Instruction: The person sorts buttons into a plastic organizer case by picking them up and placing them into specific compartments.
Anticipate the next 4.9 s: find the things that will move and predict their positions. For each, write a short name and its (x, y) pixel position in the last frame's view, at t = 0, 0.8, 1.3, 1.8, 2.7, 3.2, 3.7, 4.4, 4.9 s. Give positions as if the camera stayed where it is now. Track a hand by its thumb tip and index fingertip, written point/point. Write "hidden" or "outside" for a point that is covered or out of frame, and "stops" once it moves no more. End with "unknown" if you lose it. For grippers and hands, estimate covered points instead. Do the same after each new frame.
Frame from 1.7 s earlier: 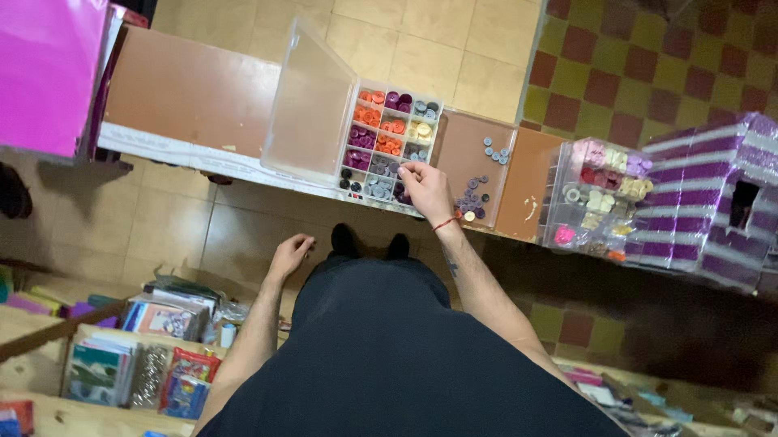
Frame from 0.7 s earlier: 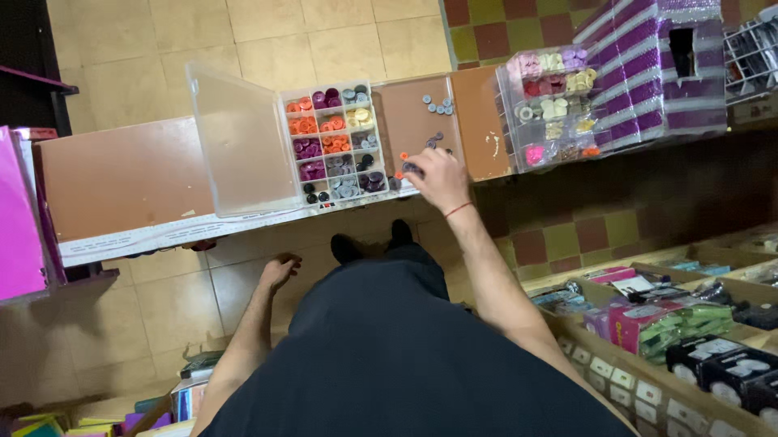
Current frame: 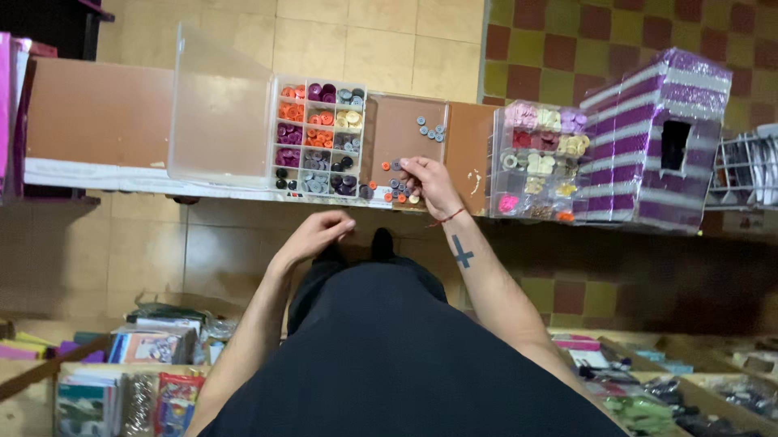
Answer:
grayish purple button: (396, 165) (398, 180) (390, 183) (377, 177) hidden hidden hidden hidden hidden
large grayish purple button: hidden hidden hidden hidden hidden hidden (371, 187) (397, 157) (402, 161)
left hand: (353, 225)/(352, 235) (390, 187)/(395, 183) (381, 189)/(385, 185) (372, 180)/(371, 184) (277, 245)/(279, 254) (266, 242)/(267, 246) (284, 231)/(282, 238) (332, 240)/(335, 249) (384, 167)/(387, 160)
right hand: (404, 162)/(402, 169) (397, 185)/(393, 164) (391, 187)/(387, 168) (382, 170)/(376, 173) (342, 136)/(337, 142) (394, 180)/(390, 173) (373, 191)/(373, 184) (403, 161)/(402, 153) (410, 162)/(407, 160)

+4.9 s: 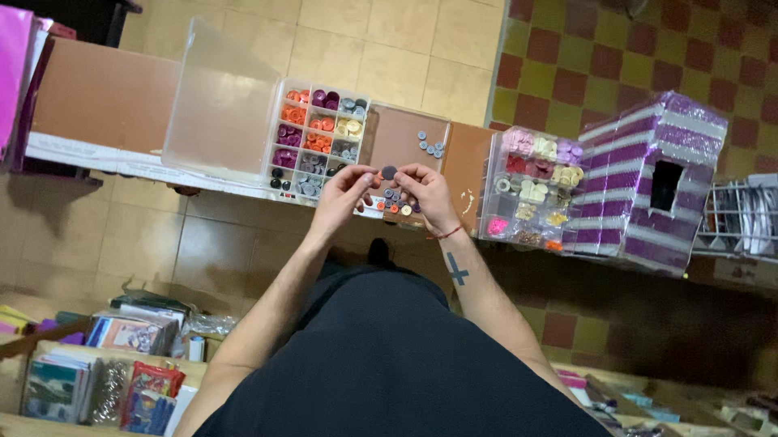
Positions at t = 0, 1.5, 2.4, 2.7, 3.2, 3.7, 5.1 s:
large grayish purple button: (389, 172) (340, 205) (347, 192) (346, 193) (345, 193) (343, 192) (319, 161)
left hand: (370, 177)/(374, 170) (335, 217)/(336, 205) (296, 254)/(296, 252) (293, 285)/(292, 285) (292, 288)/(293, 288) (290, 284)/(292, 285) (258, 251)/(260, 253)
right hand: (397, 175)/(395, 172) (343, 214)/(337, 194) (354, 188)/(352, 192) (350, 192)/(350, 197) (351, 193)/(352, 195) (353, 188)/(353, 191) (322, 158)/(323, 162)

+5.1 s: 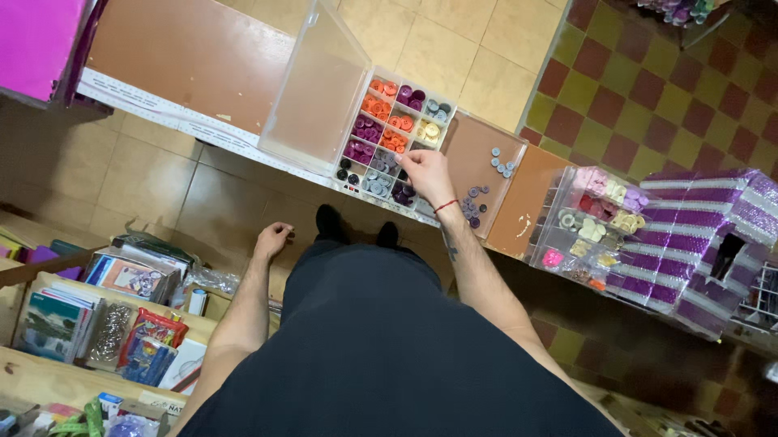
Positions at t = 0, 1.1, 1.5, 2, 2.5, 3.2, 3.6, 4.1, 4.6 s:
large grayish purple button: (393, 159) (410, 195) (424, 178) (407, 193) (408, 197) (445, 182) (454, 186) (455, 185) (429, 176)
black button: (410, 167) (410, 167) (410, 167) (410, 167) (410, 167) (410, 167) (404, 165) (396, 161) (387, 157)
left hand: (295, 228)/(295, 229) (306, 242)/(306, 243) (306, 245)/(307, 246) (302, 247)/(303, 249) (297, 242)/(296, 243) (380, 209)/(380, 205) (418, 160)/(417, 159) (416, 161)/(417, 165) (385, 157)/(387, 157)
right hand: (398, 158)/(396, 161) (414, 193)/(412, 191) (426, 171)/(425, 170) (410, 190)/(408, 188) (410, 195)/(407, 195) (450, 179)/(448, 177) (458, 187)/(456, 185) (456, 184)/(453, 181) (433, 172)/(430, 170)

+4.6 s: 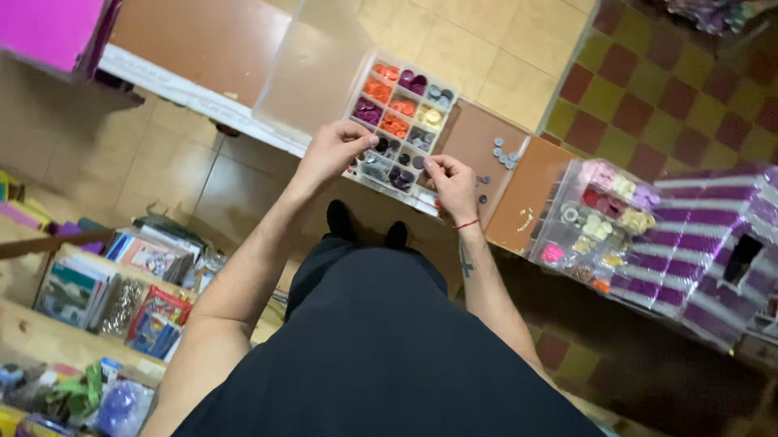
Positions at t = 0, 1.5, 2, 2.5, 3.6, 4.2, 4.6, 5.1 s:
large grayish purple button: (418, 161) (453, 165) (445, 163) (410, 157) (417, 160) hidden hidden hidden
black button: (404, 159) hidden (413, 141) (350, 155) hidden hidden hidden hidden
dark purple button: (428, 172) (428, 172) (428, 172) (428, 172) (428, 172) (439, 173) (447, 175) (469, 181)
left hand: (375, 141)/(377, 141) (414, 151)/(412, 147) (415, 139)/(410, 138) (351, 144)/(350, 142) (399, 186)/(404, 184) (423, 169)/(428, 156) (451, 172)/(450, 167) (466, 188)/(474, 186)
right hand: (427, 161)/(424, 159) (459, 168)/(456, 165) (453, 164)/(449, 162) (417, 158)/(417, 160) (521, 194)/(527, 174) (510, 193)/(511, 180) (515, 196)/(516, 182) (478, 191)/(477, 175)

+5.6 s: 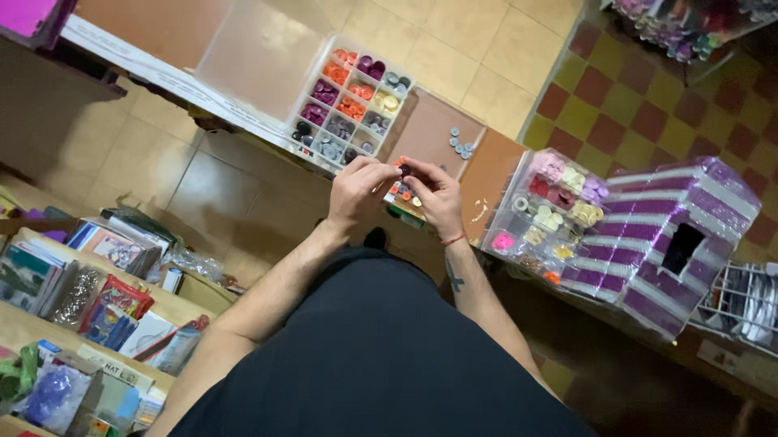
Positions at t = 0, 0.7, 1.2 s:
dark purple button: (405, 170) (349, 135) hidden
left hand: (395, 172)/(402, 176) (308, 194)/(309, 195) (249, 221)/(249, 227)
right hand: (402, 178)/(406, 157) (346, 138)/(355, 126) (337, 138)/(343, 128)

